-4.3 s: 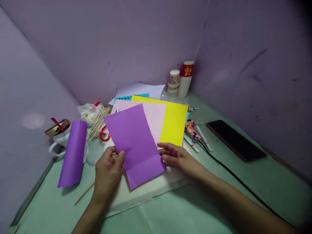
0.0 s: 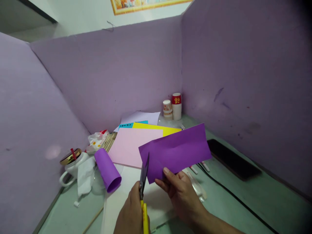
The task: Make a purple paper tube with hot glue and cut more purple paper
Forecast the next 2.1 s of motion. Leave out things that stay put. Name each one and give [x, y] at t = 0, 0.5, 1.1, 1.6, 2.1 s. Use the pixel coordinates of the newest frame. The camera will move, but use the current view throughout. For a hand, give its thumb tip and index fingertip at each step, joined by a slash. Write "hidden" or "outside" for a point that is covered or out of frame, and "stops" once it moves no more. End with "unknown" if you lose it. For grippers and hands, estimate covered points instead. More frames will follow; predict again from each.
long purple paper sheet: [175, 152] [175, 152] [176, 148] [154, 167] [154, 165]
yellow-handled scissors: [143, 195] [143, 195] [140, 194] [117, 190] [112, 188]
left hand: [142, 206]/[142, 180] [147, 202]/[144, 182] [143, 197]/[141, 184] [137, 183]/[132, 175] [133, 179]/[130, 169]
right hand: [163, 168]/[173, 180] [164, 167]/[171, 176] [168, 162]/[175, 171] [153, 182]/[153, 185] [160, 171]/[159, 176]

